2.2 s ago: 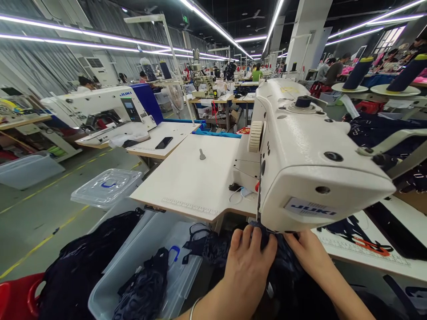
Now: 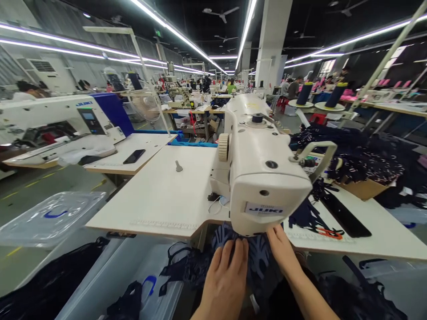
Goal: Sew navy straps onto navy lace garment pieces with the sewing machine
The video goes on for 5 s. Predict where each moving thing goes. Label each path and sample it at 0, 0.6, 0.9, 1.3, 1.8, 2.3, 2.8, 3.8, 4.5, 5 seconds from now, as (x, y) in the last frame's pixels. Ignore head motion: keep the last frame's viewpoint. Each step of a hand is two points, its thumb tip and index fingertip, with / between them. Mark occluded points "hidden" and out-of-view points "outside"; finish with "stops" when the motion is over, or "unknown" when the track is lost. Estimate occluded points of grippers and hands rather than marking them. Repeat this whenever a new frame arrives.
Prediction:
navy lace garment piece: (255, 258) (265, 263) (226, 277) (254, 292) (253, 298) (249, 290) (247, 297) (242, 275) (261, 281) (263, 280)
navy strap: hidden hidden hidden (289, 214) (335, 198) (268, 236) (263, 237) (253, 241) (253, 241) hidden
left hand: (240, 261)/(248, 243) (254, 283)/(253, 245) (279, 311)/(274, 268) (246, 262)/(254, 271) (260, 271)/(257, 254) (246, 266)/(253, 258) (250, 269)/(257, 262) (256, 269)/(256, 250) (261, 263)/(255, 243) (261, 263)/(255, 242)
right hand: (263, 222)/(257, 218) (272, 239)/(262, 239) (277, 299)/(272, 299) (286, 208)/(286, 212) (339, 193)/(333, 196) (260, 237)/(266, 244) (257, 235)/(264, 242) (256, 229)/(252, 226) (256, 225)/(246, 224) (252, 222)/(246, 220)

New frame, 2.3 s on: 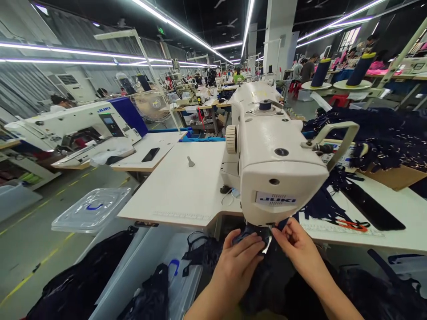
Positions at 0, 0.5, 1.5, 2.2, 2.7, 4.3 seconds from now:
navy lace garment piece: (264, 276) (261, 281) (256, 262) (275, 268) (277, 267) (277, 264)
navy strap: (282, 226) (276, 227) (266, 231) (266, 231) hidden hidden
left hand: (260, 254)/(267, 246) (263, 257)/(270, 250) (269, 256)/(269, 239) (274, 251)/(268, 233) (275, 251)/(268, 232) (275, 256)/(269, 231)
right hand: (273, 226)/(280, 233) (270, 225)/(277, 232) (269, 220)/(265, 216) (268, 215)/(258, 214) (264, 213)/(258, 210) (265, 214)/(260, 212)

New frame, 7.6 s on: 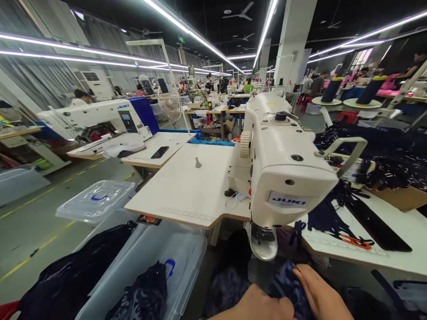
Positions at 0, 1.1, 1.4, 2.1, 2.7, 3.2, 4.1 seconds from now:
navy lace garment piece: (277, 286) (274, 267) (276, 269) (278, 257) (292, 265) (261, 257) (263, 242)
left hand: outside/(280, 312) (267, 260)/(273, 244) (269, 257)/(272, 240) (267, 253)/(270, 239) (276, 274)/(276, 240) (224, 259)/(235, 234) (258, 259)/(268, 246)

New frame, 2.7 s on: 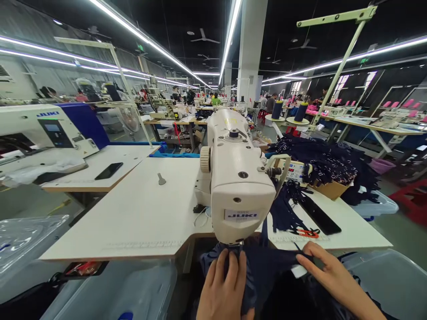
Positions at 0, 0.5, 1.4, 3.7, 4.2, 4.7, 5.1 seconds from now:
navy lace garment piece: (262, 276) (231, 278) (232, 260) (216, 269) (246, 263) (242, 288) (245, 284)
left hand: (247, 292)/(245, 254) (191, 294)/(203, 259) (228, 281)/(237, 262) (98, 251)/(102, 248) unknown
right hand: (298, 254)/(308, 263) (267, 255)/(276, 262) (245, 251)/(239, 242) (243, 249)/(240, 244) outside/(252, 314) (298, 270)/(295, 285) (318, 253)/(312, 252)

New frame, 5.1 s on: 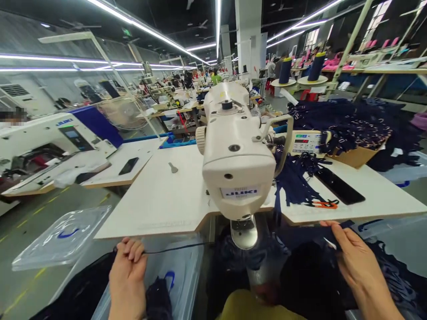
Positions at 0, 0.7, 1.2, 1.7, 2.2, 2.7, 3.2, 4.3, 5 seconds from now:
navy lace garment piece: (257, 253) (258, 273) (260, 278) (263, 279) (263, 278) (259, 277) (260, 267) (250, 271) (257, 266)
navy strap: (172, 248) (257, 260) hidden hidden hidden hidden hidden (275, 254) (285, 278)
left hand: (128, 238)/(126, 243) (251, 259)/(251, 276) (248, 266)/(251, 265) (252, 266)/(258, 266) (252, 267)/(256, 272) (256, 268)/(256, 265) (248, 268)/(251, 259) (254, 276)/(256, 269) (257, 272)/(262, 263)
right hand: (334, 223)/(327, 222) (267, 261)/(255, 249) (262, 260)/(252, 249) (268, 256)/(262, 250) (268, 263)/(258, 256) (266, 271)/(256, 254) (265, 257)/(266, 269) (262, 263)/(261, 263) (266, 276)/(271, 283)

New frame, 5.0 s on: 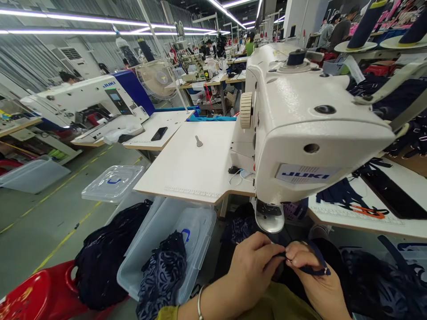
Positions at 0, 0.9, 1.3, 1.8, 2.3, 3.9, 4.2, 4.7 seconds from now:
navy lace garment piece: (280, 249) (280, 249) (266, 225) (265, 220) (257, 217) (259, 212) (257, 211) hidden
navy strap: (312, 269) (314, 265) (292, 211) (288, 208) hidden hidden hidden hidden
left hand: (280, 254)/(286, 248) (285, 261)/(283, 258) (262, 220)/(253, 223) (275, 240)/(283, 230) (277, 232)/(277, 215) (274, 226)/(276, 211) (252, 219)/(236, 205) unknown
right hand: (289, 260)/(294, 269) (292, 260)/(291, 263) (279, 220)/(277, 219) (281, 206)/(278, 207) (278, 198)/(275, 204) (277, 192)/(267, 189) (280, 191)/(275, 186) (356, 239)/(352, 233)

